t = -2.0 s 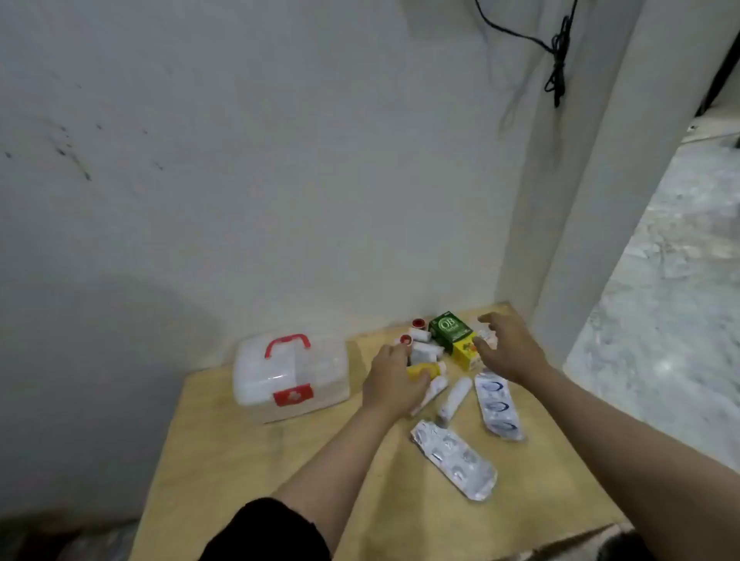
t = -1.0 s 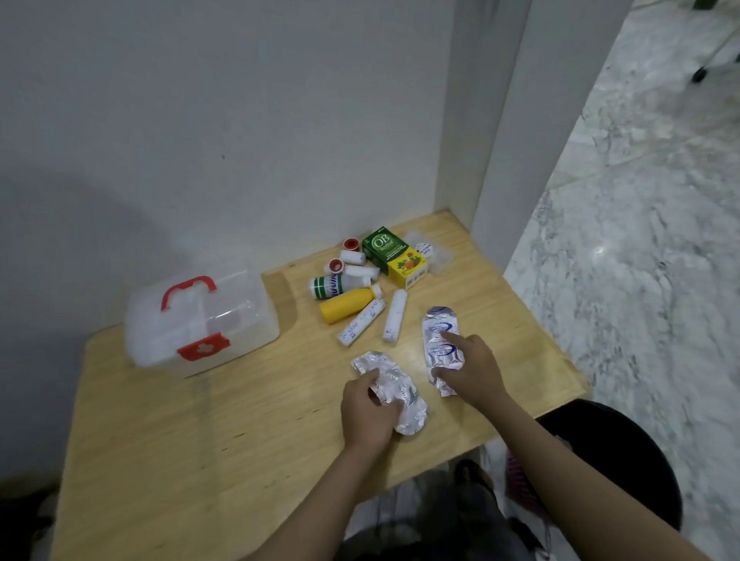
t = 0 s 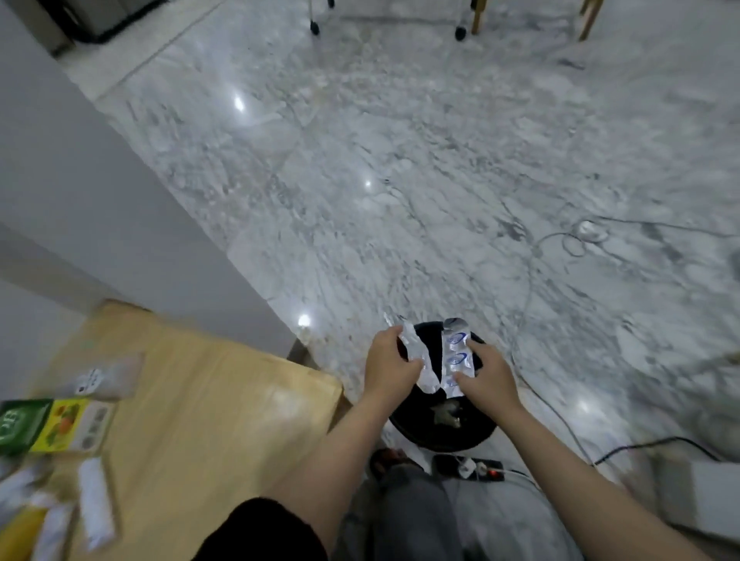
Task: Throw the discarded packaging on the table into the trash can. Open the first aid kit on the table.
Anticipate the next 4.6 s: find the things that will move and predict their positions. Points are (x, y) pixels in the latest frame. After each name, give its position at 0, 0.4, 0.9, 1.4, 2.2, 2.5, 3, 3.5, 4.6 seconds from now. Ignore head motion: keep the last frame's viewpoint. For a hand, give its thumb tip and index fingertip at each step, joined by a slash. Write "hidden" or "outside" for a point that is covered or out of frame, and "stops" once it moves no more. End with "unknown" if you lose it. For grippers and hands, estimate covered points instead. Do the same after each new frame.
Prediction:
crumpled silver blister pack: (416, 354) (417, 381) (417, 400) (417, 400) hidden hidden hidden hidden hidden
silver blister pack with blue print: (458, 356) (450, 379) (432, 390) (432, 390) hidden hidden hidden hidden hidden
left hand: (422, 357)/(400, 324) (423, 380)/(406, 357) (413, 387)/(389, 364) (365, 483)/(325, 447) outside outside outside outside outside
right hand: (455, 374)/(466, 340) (461, 387)/(478, 360) (438, 383)/(445, 356) (379, 429)/(378, 379) outside outside outside outside outside

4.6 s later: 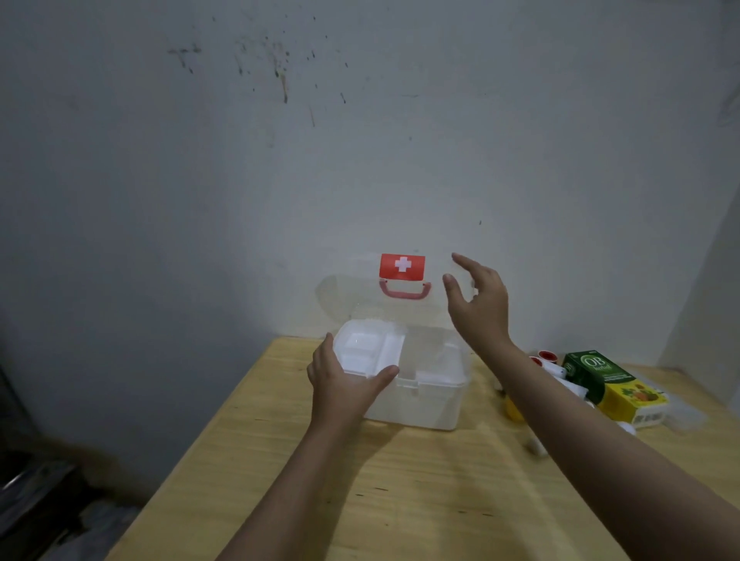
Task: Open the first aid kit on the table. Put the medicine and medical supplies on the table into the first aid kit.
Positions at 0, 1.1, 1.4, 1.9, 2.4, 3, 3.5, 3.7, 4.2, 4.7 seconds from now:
green and yellow medicine box: (615, 387) (615, 387) (615, 387) (606, 380) (536, 313) (433, 356) (416, 361) (414, 360) (421, 369) (421, 369)
clear flat plastic case: (676, 408) (676, 408) (676, 408) (676, 408) (676, 408) (676, 408) (676, 408) (676, 408) (676, 408) (648, 394)
left hand: (394, 368)/(330, 331) (385, 368)/(344, 341) (381, 368)/(344, 342) stops
right hand: (445, 275)/(452, 254) (434, 294)/(458, 261) (509, 322)/(517, 299) (608, 402)/(617, 387) (560, 329)/(560, 308) (437, 352)/(429, 343) (420, 374)/(425, 366) (414, 373)/(418, 364) (513, 332)/(511, 326) (657, 415)/(667, 404)

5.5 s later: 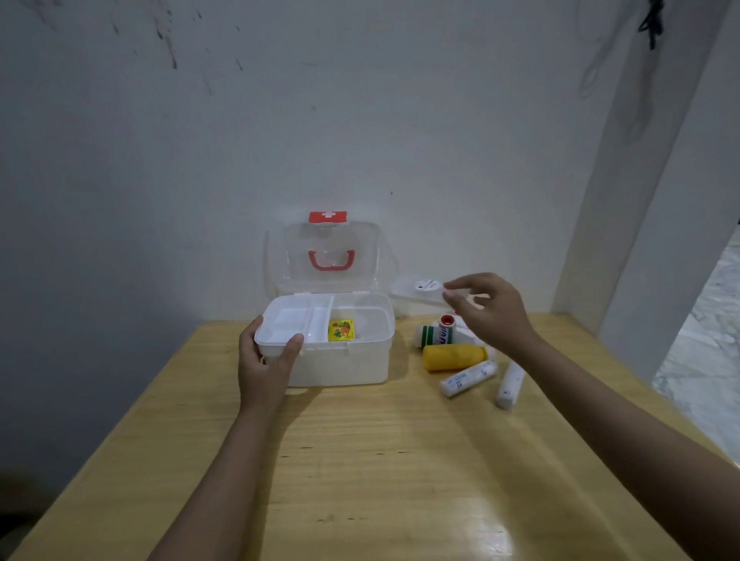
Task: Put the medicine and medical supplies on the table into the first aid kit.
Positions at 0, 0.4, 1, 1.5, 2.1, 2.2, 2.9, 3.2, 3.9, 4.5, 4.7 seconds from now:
clear flat plastic case: (425, 289) (354, 314) (340, 320) (340, 321) hidden hidden hidden hidden hidden hidden hidden
yellow bottle with white cap: (456, 356) (456, 356) (456, 356) (456, 356) (456, 356) (456, 356) (456, 356) (453, 350) (373, 306) (347, 333) (350, 330)
left hand: (298, 337)/(262, 316) (298, 336)/(264, 315) (300, 337)/(263, 316) (300, 337)/(265, 316) (305, 335)/(269, 301) stops
right hand: (444, 293)/(443, 288) (362, 306)/(365, 302) (349, 317)/(354, 316) (352, 320)/(353, 314) (451, 307)/(447, 304) (462, 321)/(459, 317) (473, 356)/(467, 343) (476, 355)/(473, 342) (399, 283)/(398, 274) (344, 323)/(343, 312) (379, 316)/(377, 302)

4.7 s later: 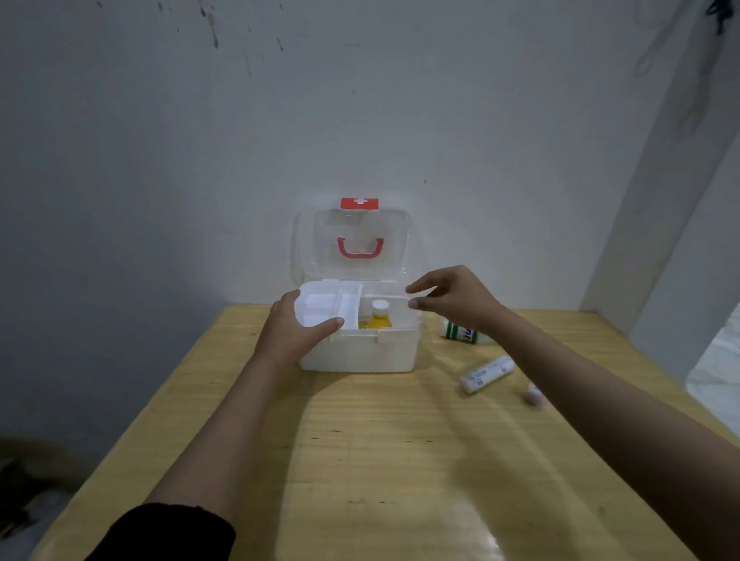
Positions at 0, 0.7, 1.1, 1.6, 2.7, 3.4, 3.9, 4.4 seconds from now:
wrapped white bandage roll: (488, 374) (485, 366) (546, 361) (534, 377) (491, 372) (497, 359) (427, 285) (416, 285)
wrapped white bandage roll: (535, 393) (535, 393) (535, 393) (535, 393) (499, 377) (470, 332) (402, 264) (391, 273)
right hand: (410, 305)/(408, 291) (503, 375)/(497, 363) (565, 352)/(550, 348) (532, 353)/(545, 346) (501, 356)/(519, 347) (498, 328)/(502, 329) (429, 250)/(426, 250) (405, 251)/(401, 251)

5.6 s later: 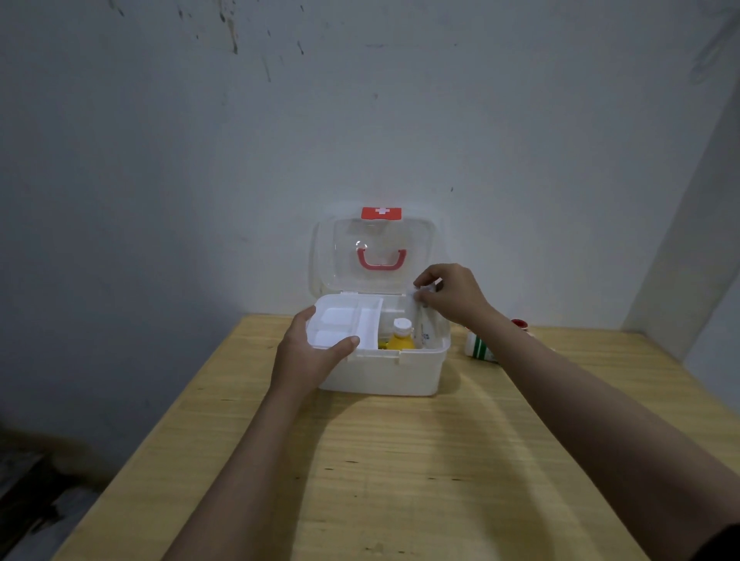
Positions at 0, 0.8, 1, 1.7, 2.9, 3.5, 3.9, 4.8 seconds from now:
white bottle with green label: (481, 347) (481, 347) (505, 350) (500, 323) (421, 326) stops
wrapped white bandage roll: hidden hidden hidden (519, 348) (519, 348) (507, 319) (388, 298) (365, 327)
right hand: (420, 292)/(417, 286) (484, 314)/(492, 305) (526, 362)/(526, 345) (533, 308)/(530, 307) (520, 321)/(521, 315) (523, 332)/(522, 319) (406, 288)/(395, 276) (493, 305)/(483, 296)

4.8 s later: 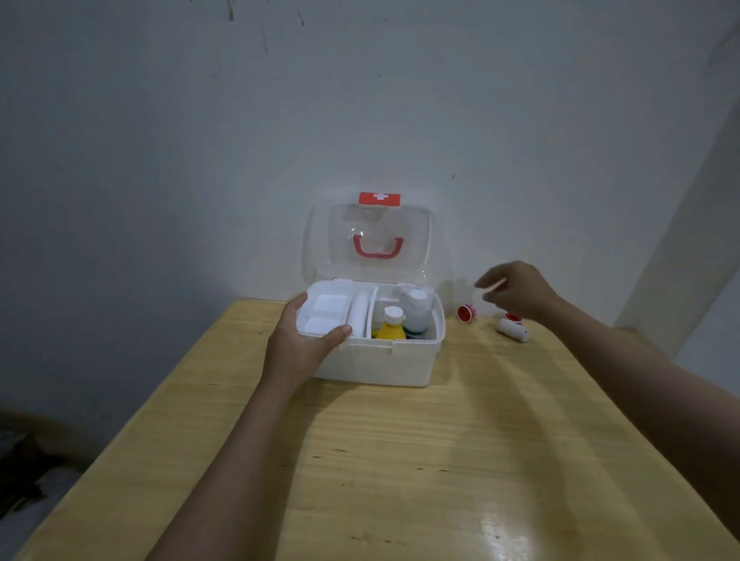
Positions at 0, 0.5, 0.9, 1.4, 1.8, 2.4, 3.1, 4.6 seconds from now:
short white gauze roll: (513, 330) (510, 325) (444, 275) (323, 324) stops
red and white tape roll: (513, 317) (513, 317) (513, 317) (513, 317) (513, 318) (513, 319) (481, 316) (344, 284)
red and white tape roll: (466, 312) (466, 312) (466, 312) (466, 312) (466, 312) (466, 312) (465, 312) (325, 297)
right hand: (489, 297)/(478, 287) (505, 327)/(514, 327) (448, 287)/(454, 275) (337, 314)/(330, 303) (381, 286)/(377, 275) (506, 322)/(512, 313) (458, 317)/(474, 311) (335, 290)/(331, 285)

